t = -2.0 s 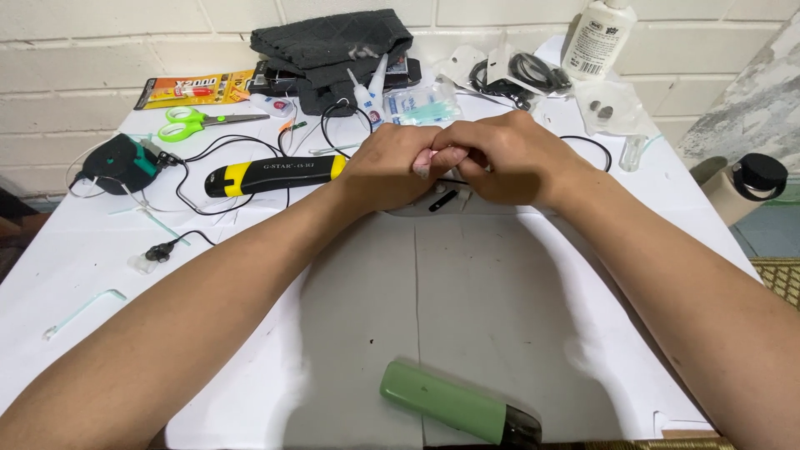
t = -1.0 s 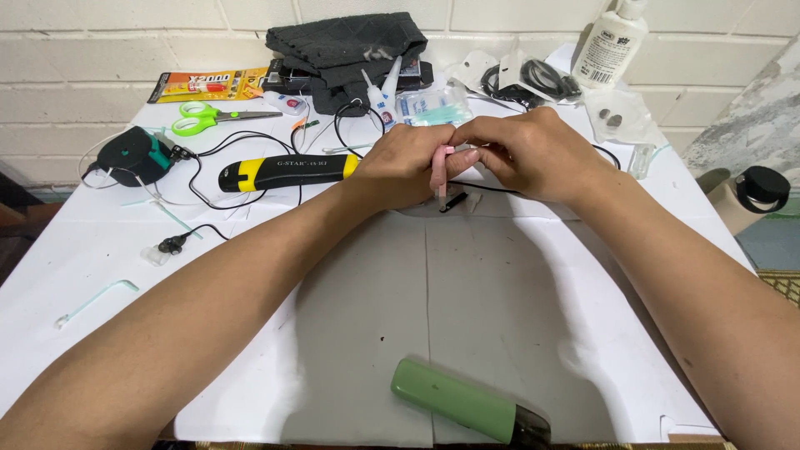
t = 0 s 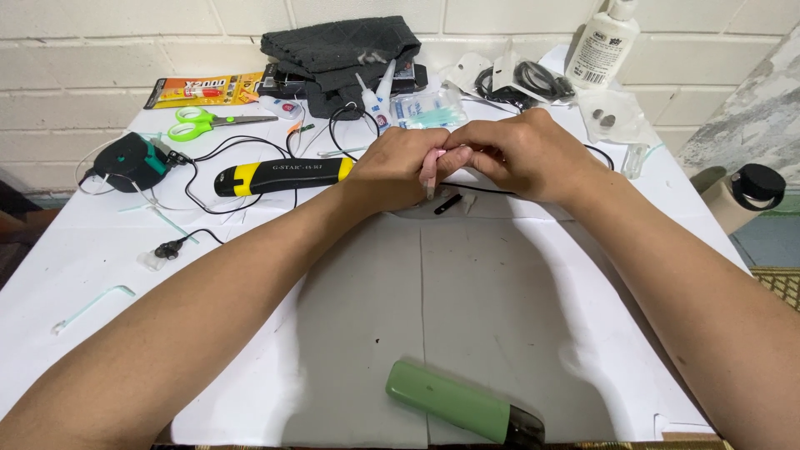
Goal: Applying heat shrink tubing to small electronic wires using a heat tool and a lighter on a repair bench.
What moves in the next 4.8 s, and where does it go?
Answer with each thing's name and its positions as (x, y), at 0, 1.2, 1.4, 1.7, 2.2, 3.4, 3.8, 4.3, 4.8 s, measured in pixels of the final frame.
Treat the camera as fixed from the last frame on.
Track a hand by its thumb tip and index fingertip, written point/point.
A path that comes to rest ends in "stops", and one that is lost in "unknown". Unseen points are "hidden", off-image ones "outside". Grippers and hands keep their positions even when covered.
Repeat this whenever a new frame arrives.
pink craft knife: (430, 167) (431, 175) (432, 175) (433, 175) (433, 175) (395, 128) (397, 124) (397, 110) (397, 106)
small white wire connector: (441, 151) (460, 152) (461, 150) (461, 150) (460, 151) (453, 128) (447, 149) stops
left hand: (457, 155)/(445, 166) (466, 166)/(451, 171) (466, 164)/(450, 172) (468, 162)/(452, 171) (469, 161)/(451, 171) (447, 108)/(436, 157) (448, 121)/(437, 165) (447, 113)/(436, 178) (446, 107)/(433, 179)
right hand: (465, 153)/(452, 145) (472, 170)/(453, 155) (473, 170)/(453, 157) (472, 169)/(455, 155) (472, 168)/(452, 157) (460, 133)/(454, 117) (457, 137)/(455, 145) (451, 126)/(457, 167) (454, 137)/(461, 169)

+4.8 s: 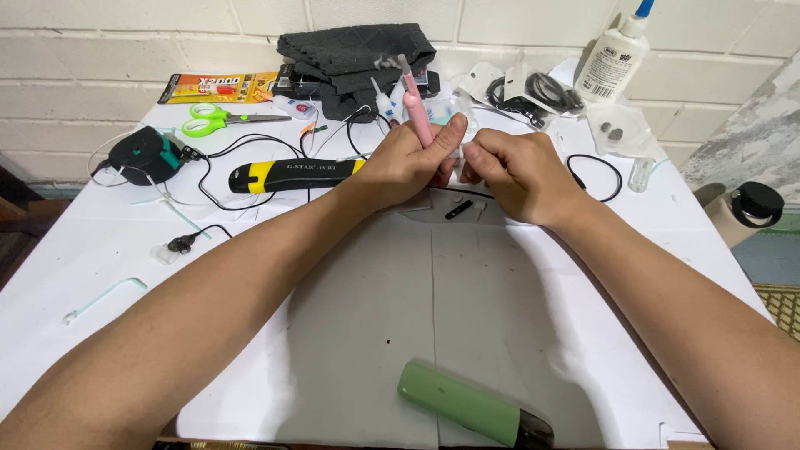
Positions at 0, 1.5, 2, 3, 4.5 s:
pink craft knife: (416, 110) (438, 166) (435, 161) stops
left hand: (465, 113)/(448, 182) (489, 159)/(454, 192) (489, 152)/(455, 195) stops

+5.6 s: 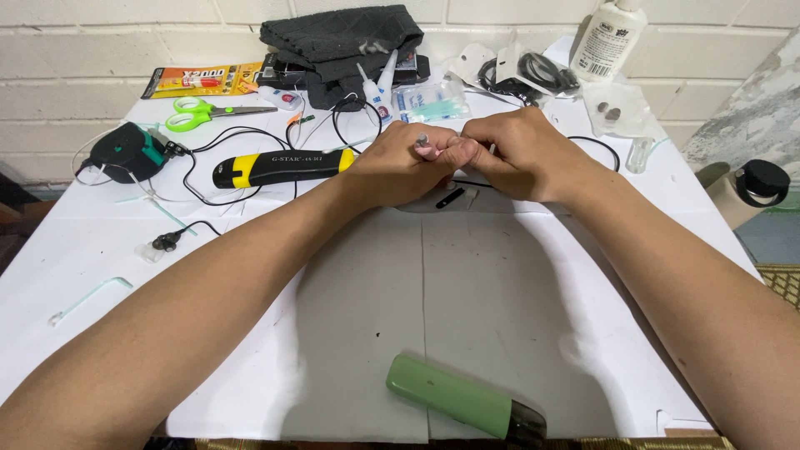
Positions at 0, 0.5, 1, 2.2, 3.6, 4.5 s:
right hand: (459, 133)/(485, 167) (455, 136)/(481, 167) (458, 136)/(485, 167) (454, 138)/(483, 168) (455, 141)/(487, 167) (448, 148)/(489, 169)

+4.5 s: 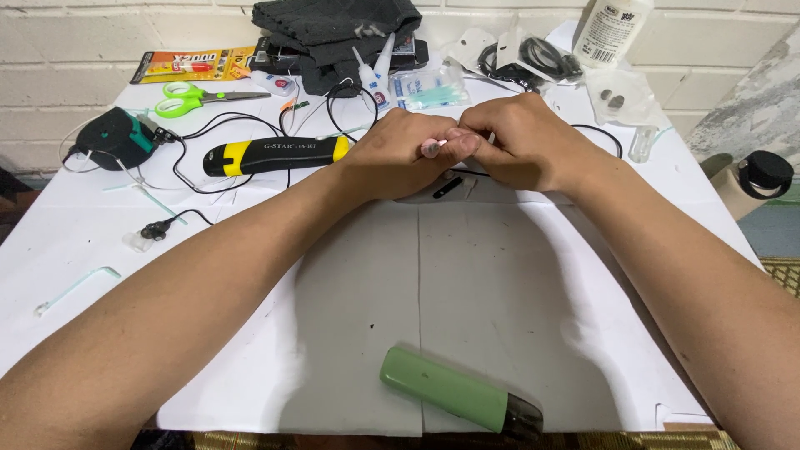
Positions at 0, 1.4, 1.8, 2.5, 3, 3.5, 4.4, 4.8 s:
left hand: (474, 136)/(448, 163) (476, 135)/(449, 162) (477, 135)/(449, 164) (472, 135)/(431, 163) (472, 134)/(433, 164) (473, 134)/(430, 163) (471, 138)/(438, 167) (476, 139)/(443, 167)

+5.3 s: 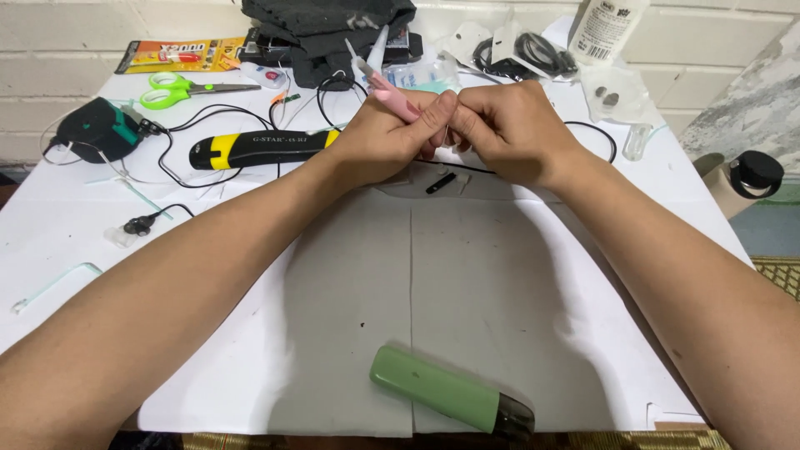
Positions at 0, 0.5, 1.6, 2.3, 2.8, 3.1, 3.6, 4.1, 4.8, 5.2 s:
pink craft knife: (391, 96) (367, 92) (361, 94) (361, 100) (358, 99) (360, 99) (368, 107) (367, 106) (389, 122) (386, 121)
left hand: (453, 97)/(430, 147) (441, 68)/(439, 128) (434, 67)/(437, 124) (431, 57)/(433, 108) (427, 59)/(430, 112) (429, 53)/(435, 110) (434, 68)/(429, 120) (433, 70)/(428, 121) (445, 94)/(434, 132) (448, 93)/(432, 131)
right hand: (451, 110)/(455, 142) (450, 103)/(449, 130) (463, 100)/(460, 114) (461, 86)/(457, 122) (455, 101)/(446, 109) (455, 104)/(449, 118) (455, 103)/(459, 130) (452, 104)/(462, 96) (448, 119)/(459, 136) (449, 118)/(461, 140)

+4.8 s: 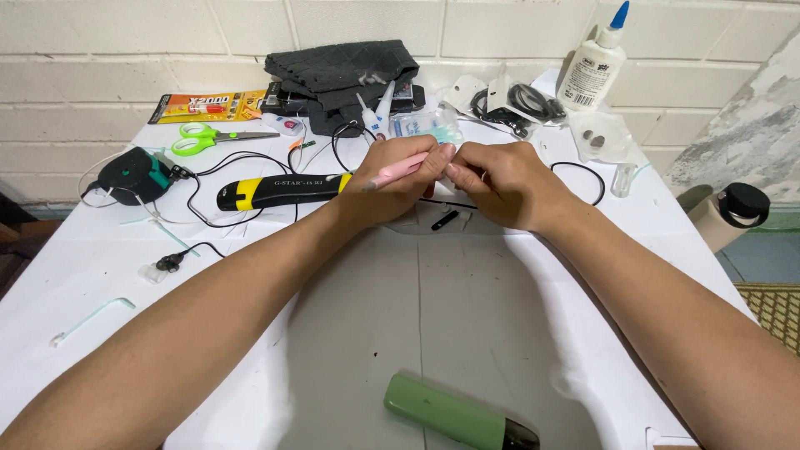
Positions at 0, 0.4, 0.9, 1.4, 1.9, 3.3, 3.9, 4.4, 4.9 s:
pink craft knife: (398, 169) (395, 168) (395, 171) (392, 164) (390, 161) (403, 174) (408, 182) stops
small white wire connector: (450, 162) (450, 163) (450, 163) (450, 163) (449, 163) (458, 176) hidden hidden hidden
left hand: (448, 145)/(438, 177) (450, 144)/(437, 176) (454, 151)/(443, 180) (453, 142)/(444, 183) (452, 139)/(444, 180) (458, 160)/(444, 185) (462, 167)/(449, 187) stops
right hand: (451, 165)/(460, 180) (452, 165)/(463, 183) (449, 167)/(471, 185) (449, 168)/(463, 182) (453, 169)/(465, 181) (449, 181)/(475, 193) (453, 178)/(485, 199) stops

